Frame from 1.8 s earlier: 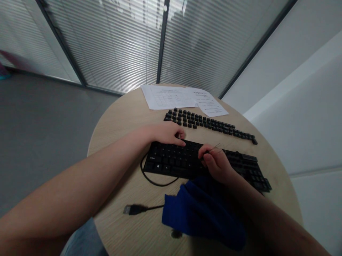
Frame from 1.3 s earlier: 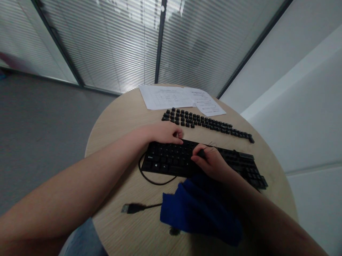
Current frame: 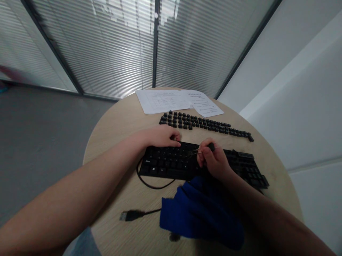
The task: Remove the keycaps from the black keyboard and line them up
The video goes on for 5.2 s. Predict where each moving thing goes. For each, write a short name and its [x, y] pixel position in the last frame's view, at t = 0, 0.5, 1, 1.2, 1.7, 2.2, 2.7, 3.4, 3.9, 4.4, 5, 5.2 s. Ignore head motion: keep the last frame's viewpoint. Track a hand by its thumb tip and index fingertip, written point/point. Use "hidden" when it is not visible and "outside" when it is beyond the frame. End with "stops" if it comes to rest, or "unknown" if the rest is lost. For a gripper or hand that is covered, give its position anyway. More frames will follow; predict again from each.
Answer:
wire keycap puller with dark handle: [209, 147] [203, 154] [197, 157] [197, 154] [204, 147] [216, 145] [205, 144] hidden hidden hidden [224, 128] [232, 145]
black keycap: [190, 154] [189, 139] [187, 137] [186, 135] [188, 131] [192, 135] [195, 139] [198, 131] [195, 130] stops
left hand: [179, 145]/[177, 145] [188, 140]/[183, 141] [185, 139]/[182, 139] [184, 139]/[181, 138] [186, 134]/[180, 133] [191, 137]/[185, 136] [195, 142]/[190, 141] [177, 146]/[182, 144] [178, 146]/[182, 145] stops
right hand: [202, 147]/[203, 152] [193, 154]/[193, 154] [188, 160]/[191, 159] [191, 154]/[191, 157] [206, 142]/[200, 150] [211, 141]/[199, 132] [197, 143]/[194, 137] [199, 133]/[198, 130] [196, 132]/[196, 127] [194, 130]/[194, 128] [228, 110]/[213, 119] [249, 121]/[218, 139]

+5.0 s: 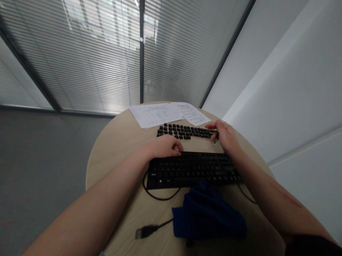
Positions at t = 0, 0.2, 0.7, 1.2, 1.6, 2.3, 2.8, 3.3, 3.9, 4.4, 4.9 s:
wire keycap puller with dark handle: [216, 134] [225, 148] [210, 151] [206, 155] [205, 157] [205, 160] [204, 162] [207, 160] [210, 161] [202, 163] [206, 160]
left hand: [180, 154]/[181, 153] [180, 153]/[181, 153] [180, 153]/[180, 152] [181, 155]/[181, 153] [181, 157]/[182, 154] [181, 156]/[181, 154] [181, 156]/[181, 154] [183, 163]/[182, 155] [192, 152]/[187, 154] stops
right hand: [217, 119]/[206, 128] [235, 128]/[213, 144] [209, 149]/[204, 151] [204, 153]/[203, 159] [203, 157]/[202, 162] [199, 164]/[200, 165] [198, 166]/[199, 167] [201, 163]/[202, 165] [204, 163]/[203, 162] [197, 167]/[196, 166] [200, 160]/[201, 163]

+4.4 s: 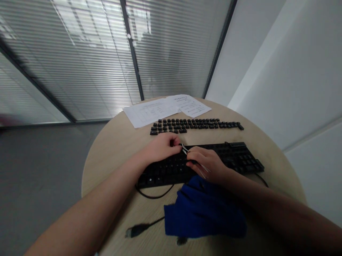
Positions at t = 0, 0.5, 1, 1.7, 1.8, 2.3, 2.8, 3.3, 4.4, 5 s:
wire keycap puller with dark handle: [193, 160] [198, 156] [199, 152] hidden hidden hidden hidden [229, 146] [217, 139] [204, 152]
black keycap: [181, 145] [181, 145] [187, 147] [192, 134] [190, 132] stops
left hand: [180, 149]/[177, 150] [180, 147]/[175, 148] [185, 150]/[181, 151] [176, 148]/[178, 145] [175, 149]/[178, 146] [177, 153]/[179, 150] [177, 153]/[179, 149] [175, 148]/[176, 146] [173, 151]/[171, 150] [174, 151]/[173, 151]
right hand: [188, 164]/[187, 163] [191, 157]/[194, 160] [191, 150]/[189, 144] [193, 135]/[193, 133] [190, 133]/[190, 131] [190, 134]/[191, 133] [191, 130]/[191, 129] [240, 124]/[223, 140] [220, 133]/[212, 139] [206, 142]/[202, 150]

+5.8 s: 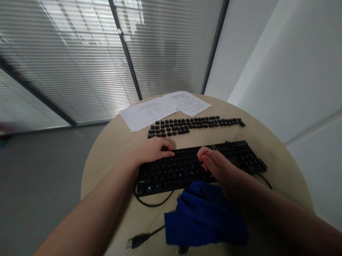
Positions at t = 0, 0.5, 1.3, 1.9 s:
wire keycap puller with dark handle: [206, 158] [206, 163] [210, 157] [200, 165]
black keycap: hidden hidden [193, 153] [186, 149]
left hand: [173, 153]/[171, 153] [173, 154]/[172, 153] [178, 148]/[178, 147] [186, 153]/[182, 153]
right hand: [199, 156]/[201, 162] [202, 161]/[203, 166] [210, 158]/[206, 160] [197, 177]/[196, 175]

